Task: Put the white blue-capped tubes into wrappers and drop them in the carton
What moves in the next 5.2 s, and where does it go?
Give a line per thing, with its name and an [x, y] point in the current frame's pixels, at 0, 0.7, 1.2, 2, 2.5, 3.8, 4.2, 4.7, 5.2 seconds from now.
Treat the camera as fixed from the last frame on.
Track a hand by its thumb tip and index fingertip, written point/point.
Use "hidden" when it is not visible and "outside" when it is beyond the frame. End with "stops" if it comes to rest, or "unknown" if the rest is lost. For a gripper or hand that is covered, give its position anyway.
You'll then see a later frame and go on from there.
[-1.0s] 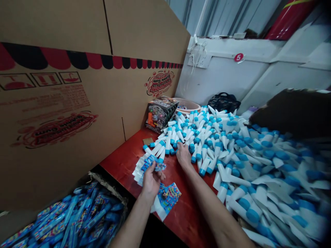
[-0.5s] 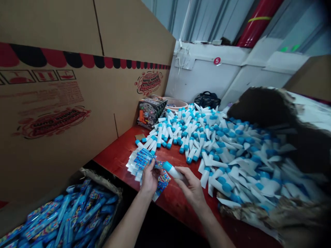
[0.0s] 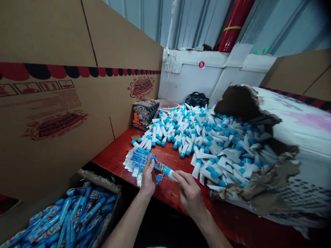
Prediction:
white tube with blue cap: [172, 174] [165, 168] [161, 166] [123, 178] [93, 201] hidden hidden hidden hidden
blue printed wrapper: [159, 167] [156, 161] [160, 165] [123, 178] [93, 201] hidden hidden hidden hidden
blue printed wrapper: [159, 178] hidden hidden [156, 176] [156, 177] [164, 170] [166, 172] [163, 172] [149, 163]
left hand: [155, 160]/[155, 160] [157, 158]/[166, 160] [161, 161]/[163, 159] [132, 181]/[128, 174] [99, 199]/[92, 193] [171, 174]/[168, 172] [174, 173]/[171, 174] [166, 168]/[165, 169] [146, 156]/[146, 161]
right hand: [180, 183]/[171, 172] [169, 173]/[167, 166] [165, 172]/[166, 178] [159, 175]/[160, 178] [158, 170]/[160, 170] [173, 170]/[172, 174] [174, 175]/[174, 180] [169, 168]/[171, 177] [156, 155]/[153, 156]

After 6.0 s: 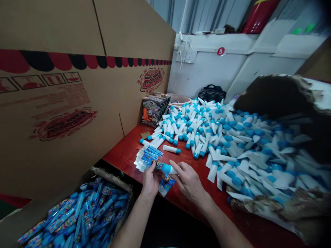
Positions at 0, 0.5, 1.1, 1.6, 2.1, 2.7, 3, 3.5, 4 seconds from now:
blue printed wrapper: [158, 166] [170, 171] [175, 173] [175, 171] [174, 168] [170, 166] [174, 169] [177, 177] [176, 178]
white tube with blue cap: [170, 169] [183, 177] [186, 184] [187, 182] [184, 178] [180, 180] [180, 177] [178, 179] [176, 178]
left hand: [157, 160]/[158, 163] [170, 166]/[169, 168] [175, 170]/[173, 170] [180, 172]/[183, 174] [181, 173]/[184, 172] [173, 168]/[182, 168] [184, 177]/[189, 178] [177, 171]/[179, 172] [178, 175]/[179, 174]
right hand: [172, 174]/[169, 161] [188, 182]/[183, 170] [187, 188]/[181, 173] [188, 187]/[183, 175] [185, 183]/[182, 173] [186, 183]/[184, 190] [186, 181]/[182, 185] [182, 193]/[180, 192] [182, 189]/[182, 196]

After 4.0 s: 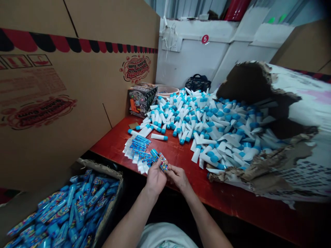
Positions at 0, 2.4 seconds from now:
right hand: [165, 169]/[166, 176] [290, 217]/[282, 210]

